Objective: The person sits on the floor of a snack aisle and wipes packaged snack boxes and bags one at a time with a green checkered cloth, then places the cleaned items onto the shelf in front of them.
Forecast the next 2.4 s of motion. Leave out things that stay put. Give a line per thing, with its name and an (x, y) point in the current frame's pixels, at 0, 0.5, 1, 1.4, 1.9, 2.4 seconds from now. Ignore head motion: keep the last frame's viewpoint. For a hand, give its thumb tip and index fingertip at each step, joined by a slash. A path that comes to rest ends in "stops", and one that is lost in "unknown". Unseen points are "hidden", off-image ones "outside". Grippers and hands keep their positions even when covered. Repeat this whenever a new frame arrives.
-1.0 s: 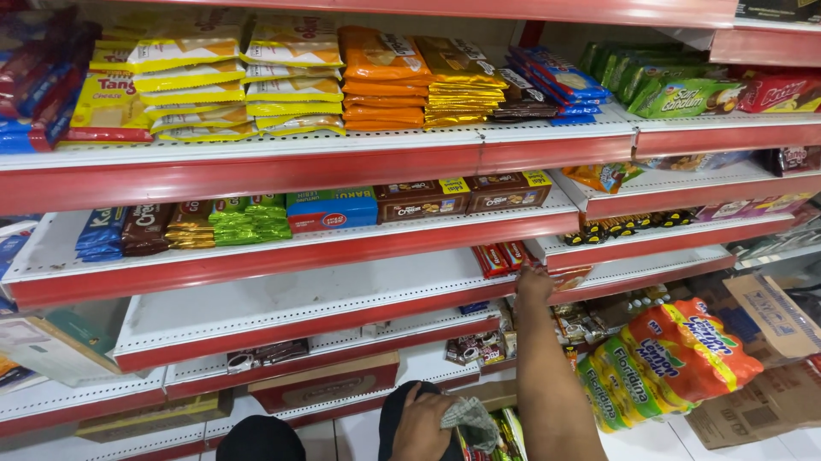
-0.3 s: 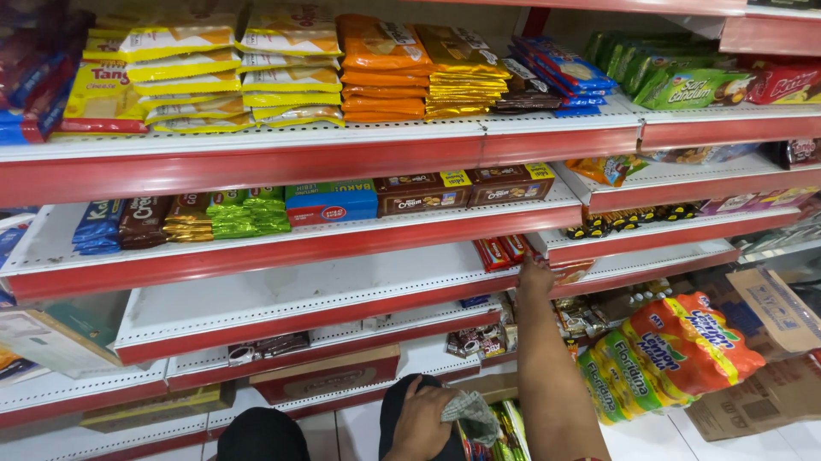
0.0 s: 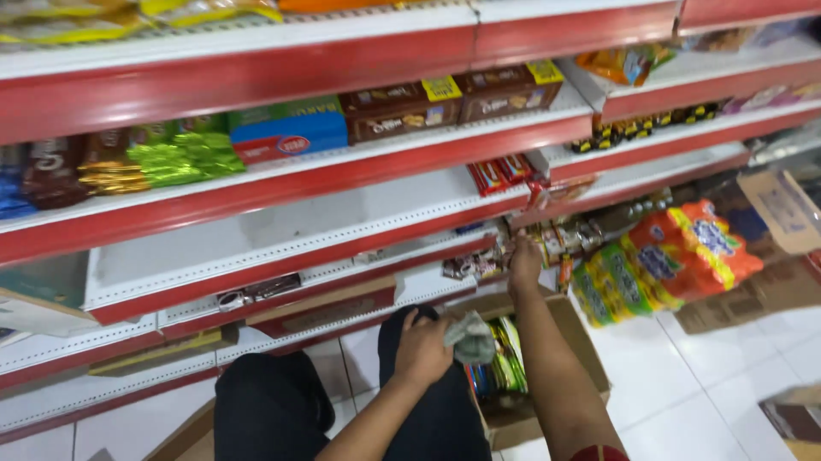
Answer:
green checkered cloth: (471, 338) (468, 306) (470, 304) (470, 305) (459, 293) (400, 327)
red Roma biscuit pack: hidden (461, 372) (462, 368) (463, 365) (464, 361) (444, 351)
left hand: (446, 343)/(451, 317) (452, 321)/(446, 306) (452, 318)/(449, 302) (453, 320)/(448, 303) (446, 316)/(441, 286) (396, 352)/(396, 342)
right hand: (522, 237)/(513, 245) (469, 370)/(467, 374) (443, 367)/(447, 365) (443, 365)/(448, 361) (463, 367)/(469, 367) (456, 362)/(457, 363)

